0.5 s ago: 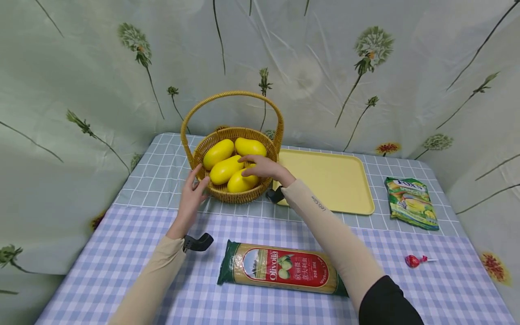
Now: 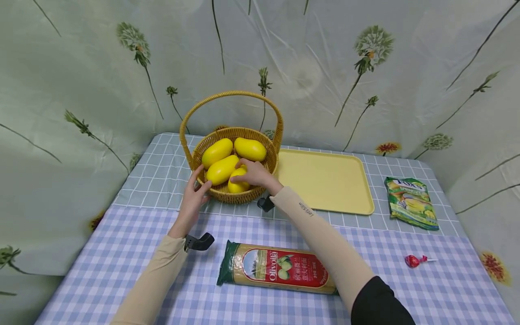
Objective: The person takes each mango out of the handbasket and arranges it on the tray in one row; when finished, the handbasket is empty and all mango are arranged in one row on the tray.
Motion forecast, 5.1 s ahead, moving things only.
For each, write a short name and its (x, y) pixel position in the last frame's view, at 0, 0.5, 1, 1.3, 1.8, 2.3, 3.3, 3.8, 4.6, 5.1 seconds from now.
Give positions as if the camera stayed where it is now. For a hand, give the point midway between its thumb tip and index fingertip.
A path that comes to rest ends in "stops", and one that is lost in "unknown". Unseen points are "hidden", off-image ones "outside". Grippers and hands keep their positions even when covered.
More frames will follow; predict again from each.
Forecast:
yellow mango: (239, 180) (244, 171) (280, 164) (296, 169) (288, 179) stops
yellow mango: (223, 170) (223, 170) (223, 170) (223, 170) (223, 170) (223, 170) (223, 170) (227, 170) (234, 172) (259, 166)
right hand: (230, 174) (239, 163) (275, 156) (293, 161) (286, 171) (288, 167) (249, 157) (224, 160) (226, 163) (255, 156)

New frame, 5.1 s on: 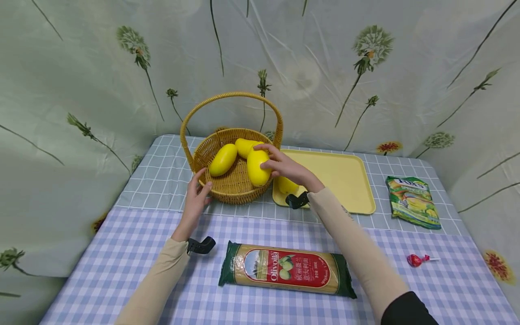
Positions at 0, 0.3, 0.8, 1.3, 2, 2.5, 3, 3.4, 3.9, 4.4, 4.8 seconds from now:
yellow mango: (258, 167) (288, 165) (313, 173) (312, 179) stops
yellow mango: (223, 160) (223, 160) (223, 160) (223, 160) (223, 160) (223, 160) (223, 160) (223, 160) (222, 159) (227, 156) (239, 152)
right hand: (255, 157) (284, 156) (312, 163) (312, 171) (316, 169) (297, 158) (247, 149) (225, 147) (214, 163) (222, 155) (242, 147)

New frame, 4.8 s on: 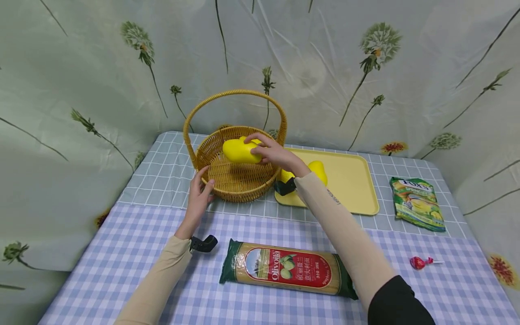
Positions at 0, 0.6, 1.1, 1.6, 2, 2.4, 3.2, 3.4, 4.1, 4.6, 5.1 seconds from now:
yellow mango: (242, 151) (286, 155) (327, 164) (342, 182) stops
yellow mango: (253, 145) (253, 145) (253, 145) (253, 145) (253, 145) (253, 145) (253, 145) (253, 145) (253, 145) (253, 148) (250, 156)
right hand: (245, 146) (294, 149) (336, 151) (341, 166) (337, 165) (337, 165) (321, 151) (295, 151) (243, 136) (244, 143) (243, 158)

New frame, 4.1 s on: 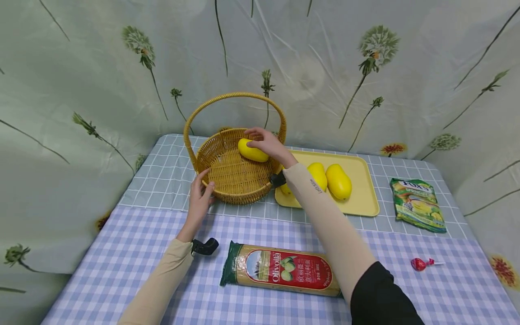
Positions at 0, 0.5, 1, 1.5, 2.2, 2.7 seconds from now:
yellow mango: (253, 150) (253, 150) (250, 158) (250, 156) (275, 159) (326, 165)
right hand: (243, 138) (244, 144) (243, 160) (241, 155) (273, 158) (326, 164)

